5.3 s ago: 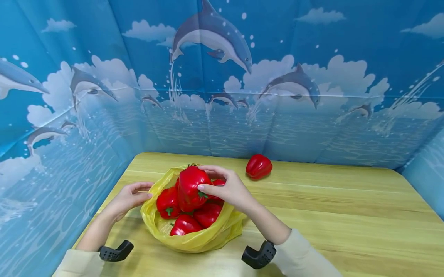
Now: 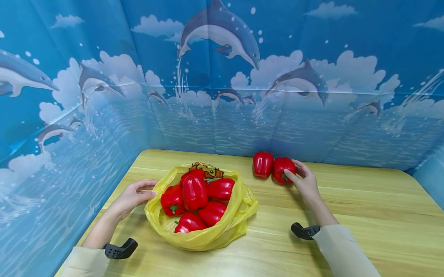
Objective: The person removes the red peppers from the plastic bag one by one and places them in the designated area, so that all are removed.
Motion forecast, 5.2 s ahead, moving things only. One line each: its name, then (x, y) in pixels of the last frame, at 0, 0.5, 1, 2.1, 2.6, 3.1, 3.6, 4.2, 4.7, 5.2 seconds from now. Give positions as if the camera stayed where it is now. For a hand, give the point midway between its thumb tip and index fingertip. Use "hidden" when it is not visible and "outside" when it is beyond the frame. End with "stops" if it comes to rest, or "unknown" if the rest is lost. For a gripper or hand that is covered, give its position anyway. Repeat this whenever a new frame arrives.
right hand: (296, 164) (297, 164) (300, 164) (300, 157) (283, 159) (264, 166) (243, 172) (220, 180) (209, 182) (203, 184)

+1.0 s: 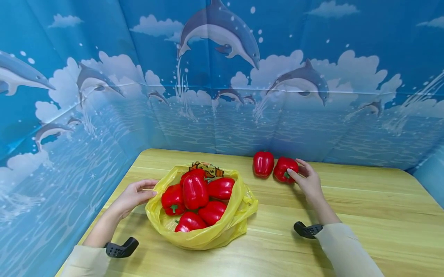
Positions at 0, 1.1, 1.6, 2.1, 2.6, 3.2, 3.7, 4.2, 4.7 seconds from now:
right hand: (300, 163) (300, 157) (283, 159) (264, 166) (243, 172) (220, 180) (209, 182) (203, 184) (202, 188)

